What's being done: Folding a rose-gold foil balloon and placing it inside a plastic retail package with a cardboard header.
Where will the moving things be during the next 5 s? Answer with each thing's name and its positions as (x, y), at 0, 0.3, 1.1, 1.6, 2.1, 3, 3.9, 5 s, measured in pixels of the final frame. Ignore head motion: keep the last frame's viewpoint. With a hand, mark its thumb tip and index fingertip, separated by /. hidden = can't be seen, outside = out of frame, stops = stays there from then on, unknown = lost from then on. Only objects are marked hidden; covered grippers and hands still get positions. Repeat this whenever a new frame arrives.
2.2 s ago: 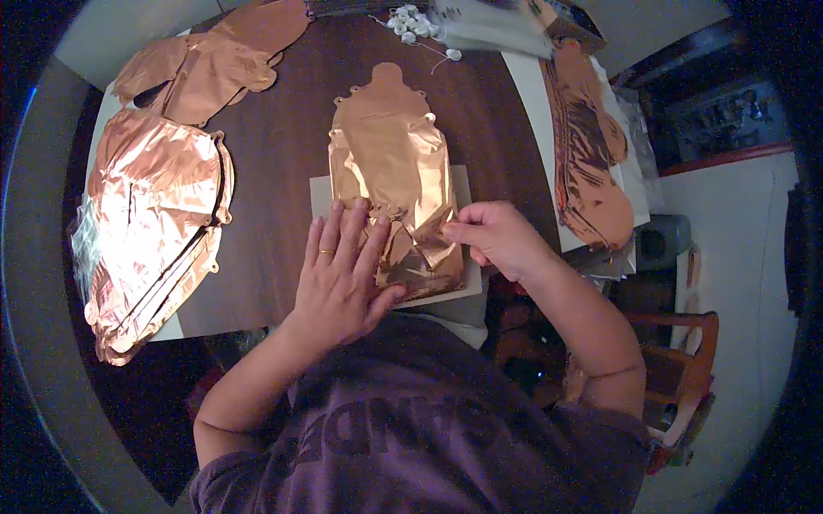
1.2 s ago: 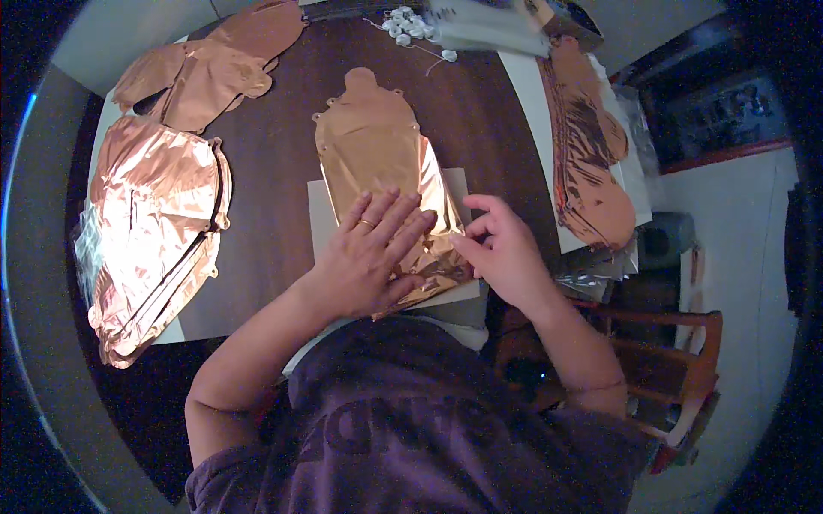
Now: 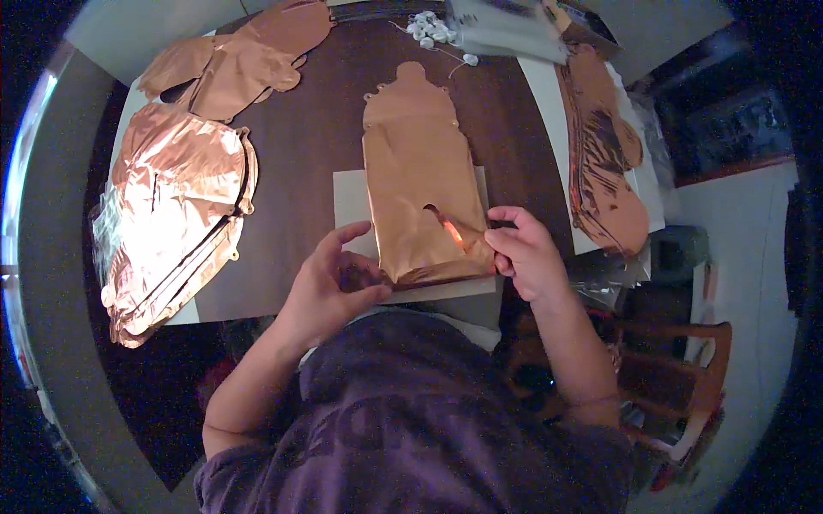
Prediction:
rose-gold foil balloon: (419, 182) (419, 178) (404, 162) (416, 207) (409, 213) (415, 204) (414, 196) (423, 201)
left hand: (385, 291)/(367, 228) (384, 283)/(364, 208) (369, 236)/(336, 165) (356, 235)/(336, 194) (385, 273)/(384, 218) (385, 298)/(387, 271) (381, 310)/(384, 288) (366, 304)/(381, 286)
right hand: (487, 233)/(488, 214) (482, 231)/(484, 213) (462, 248)/(469, 219) (453, 262)/(458, 278) (473, 254)/(490, 247) (456, 283)/(455, 255) (459, 291)/(455, 269) (472, 290)/(465, 272)

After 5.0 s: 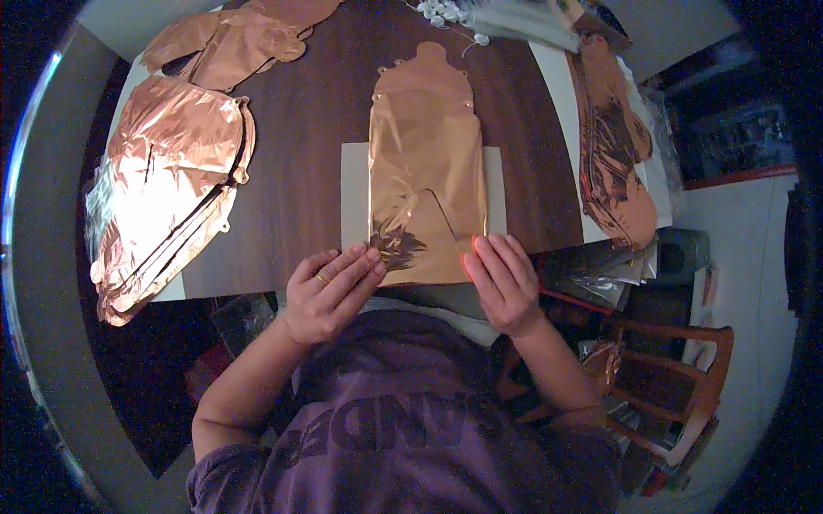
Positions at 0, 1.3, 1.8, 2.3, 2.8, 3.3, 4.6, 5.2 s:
rose-gold foil balloon: (427, 177) (417, 137) (417, 171) (417, 127) (412, 132) (401, 129) (426, 138) (418, 135)
left hand: (362, 285)/(378, 266) (358, 256)/(377, 232) (429, 158)/(459, 115) (450, 261)/(429, 182) (460, 265)/(441, 188) (464, 270)/(462, 198) (456, 278)/(461, 208) (439, 267)/(433, 199)
right hand: (476, 275)/(468, 256) (410, 289)/(395, 235) (402, 294)/(388, 235) (423, 281)/(420, 214) (439, 99)/(454, 114) (422, 87)/(426, 92) (477, 110)/(482, 73) (462, 285)/(458, 232)

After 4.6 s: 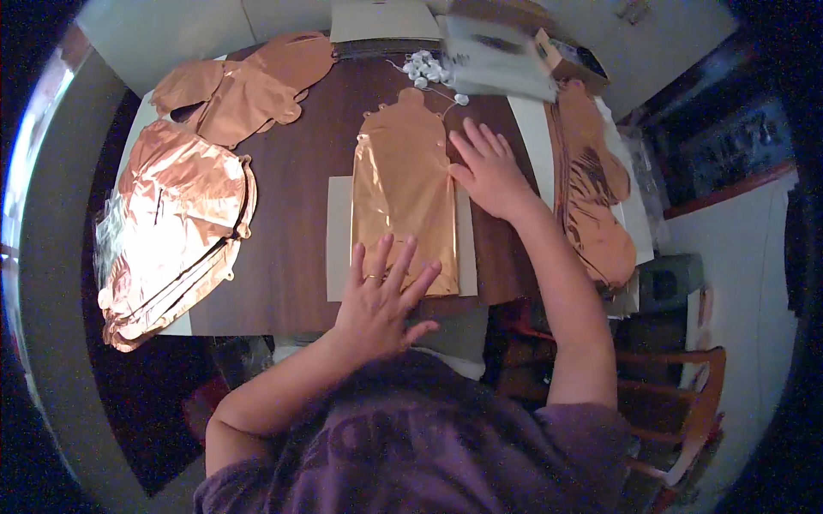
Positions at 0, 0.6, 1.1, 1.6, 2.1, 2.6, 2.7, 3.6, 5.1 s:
rose-gold foil balloon: (405, 199) (397, 197) (406, 222) (396, 230) (398, 219) (400, 222) (401, 222) (399, 228) (402, 237)
cardboard header card: (401, 238) (401, 238) (401, 238) (509, 194) (394, 280) (395, 287) (395, 287) (395, 287) (395, 299)
left hand: (435, 325)/(437, 262) (419, 315)/(412, 256) (399, 343)/(412, 290) (379, 323)/(392, 291) (392, 309)/(402, 275) (402, 330)/(395, 281) (385, 327)/(384, 280) (341, 340)/(343, 322) (388, 333)/(379, 261)
right hand: (453, 168)/(458, 131) (442, 330)/(436, 284) (473, 322)/(484, 316) (546, 242)/(538, 241) (463, 312)/(459, 309) (409, 302)/(422, 248) (411, 308)/(419, 255) (395, 316)/(408, 260) (427, 334)/(425, 320)

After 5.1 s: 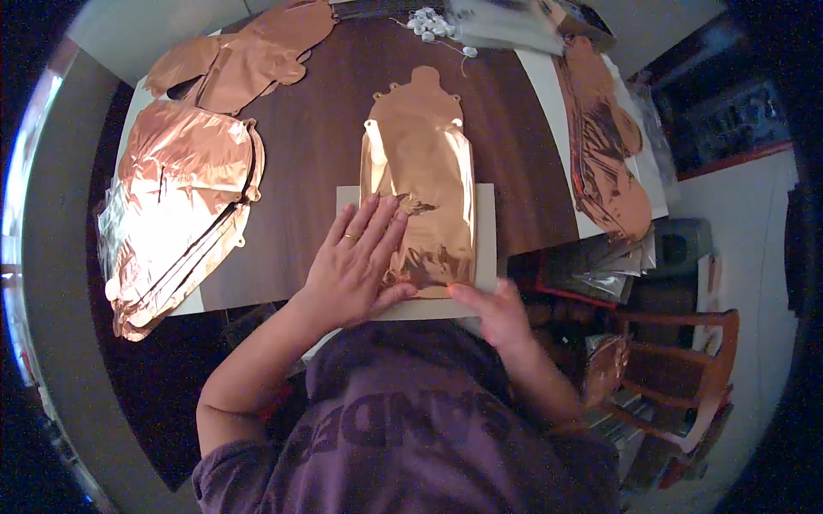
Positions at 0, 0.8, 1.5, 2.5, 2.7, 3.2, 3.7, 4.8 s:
rose-gold foil balloon: (422, 188) (420, 216) (420, 270) (424, 264) (414, 229) (417, 228) (414, 233) (417, 215)
cardboard header card: (417, 253) (415, 272) (411, 333) (429, 275) (417, 250) (408, 250) (400, 252) (416, 234)
left hand: (411, 289)/(400, 212) (357, 259)/(312, 183) (366, 293)/(331, 217) (348, 280)/(333, 289) (351, 200)/(332, 185) (412, 253)/(397, 181) (408, 257)/(398, 182) (398, 177)/(385, 158)
right hand: (451, 289)/(448, 275) (460, 306)/(458, 296) (467, 290)/(477, 241) (491, 274)/(498, 254) (443, 184)/(449, 175) (496, 251)/(516, 246) (463, 265)/(457, 279) (468, 247)/(481, 249)

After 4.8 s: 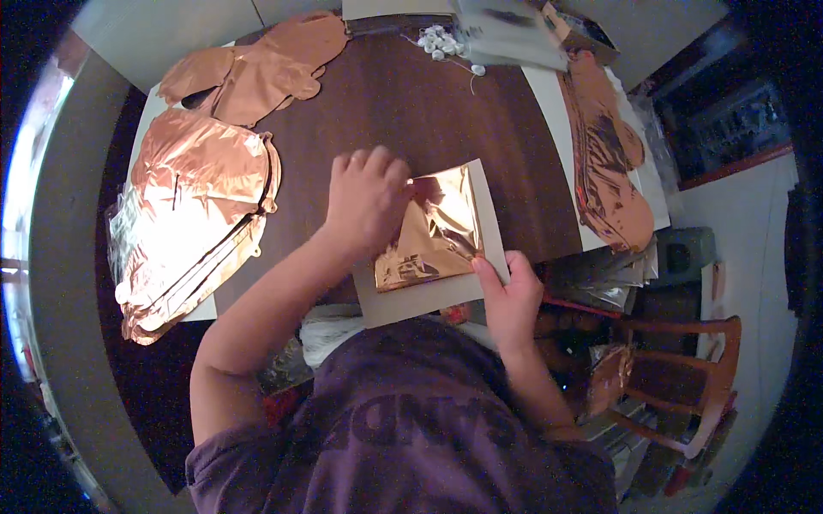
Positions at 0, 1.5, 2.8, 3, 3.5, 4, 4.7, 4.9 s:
rose-gold foil balloon: (428, 229) (402, 232) (412, 231) stops
cardboard header card: (427, 247) (410, 252) (519, 133) (416, 214) (409, 238) stops
left hand: (410, 192)/(397, 174) (407, 316)/(394, 229) (388, 282)/(391, 216) (392, 285)/(392, 219) (392, 280)/(391, 217) (398, 281)/(388, 210) stops
right hand: (476, 260)/(489, 261) (402, 234)/(416, 175) (560, 195)/(559, 189) (485, 252)/(490, 252) (482, 177)/(479, 164) (460, 177)/(455, 171) (458, 187)/(459, 183) (461, 185)/(460, 183)

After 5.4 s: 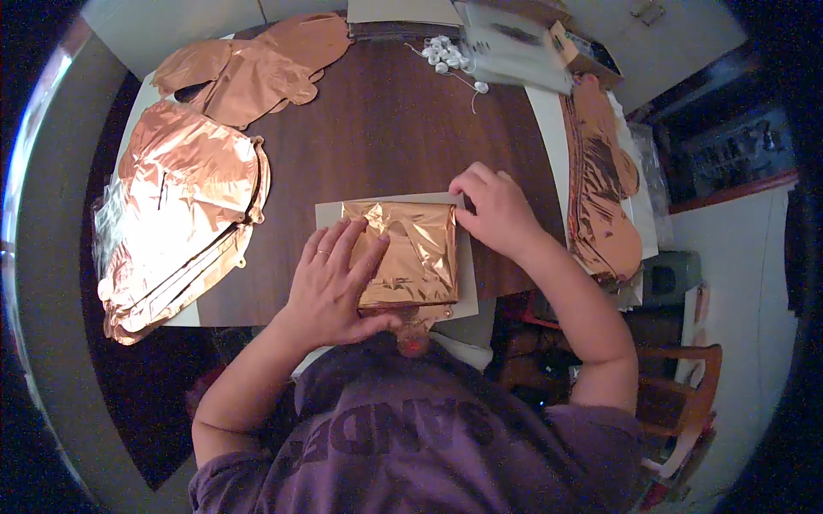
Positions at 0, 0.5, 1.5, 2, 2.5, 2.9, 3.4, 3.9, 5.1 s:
left hand: (395, 315)/(380, 234) (400, 299)/(384, 217) (386, 306)/(377, 219) (352, 279)/(336, 196) (361, 244)/(353, 189) (379, 293)/(371, 222) (363, 316)/(376, 280) (367, 308)/(375, 267) (354, 260)/(373, 233)
right hand: (456, 206)/(461, 199) (463, 212)/(455, 200) (406, 265)/(426, 197) unknown

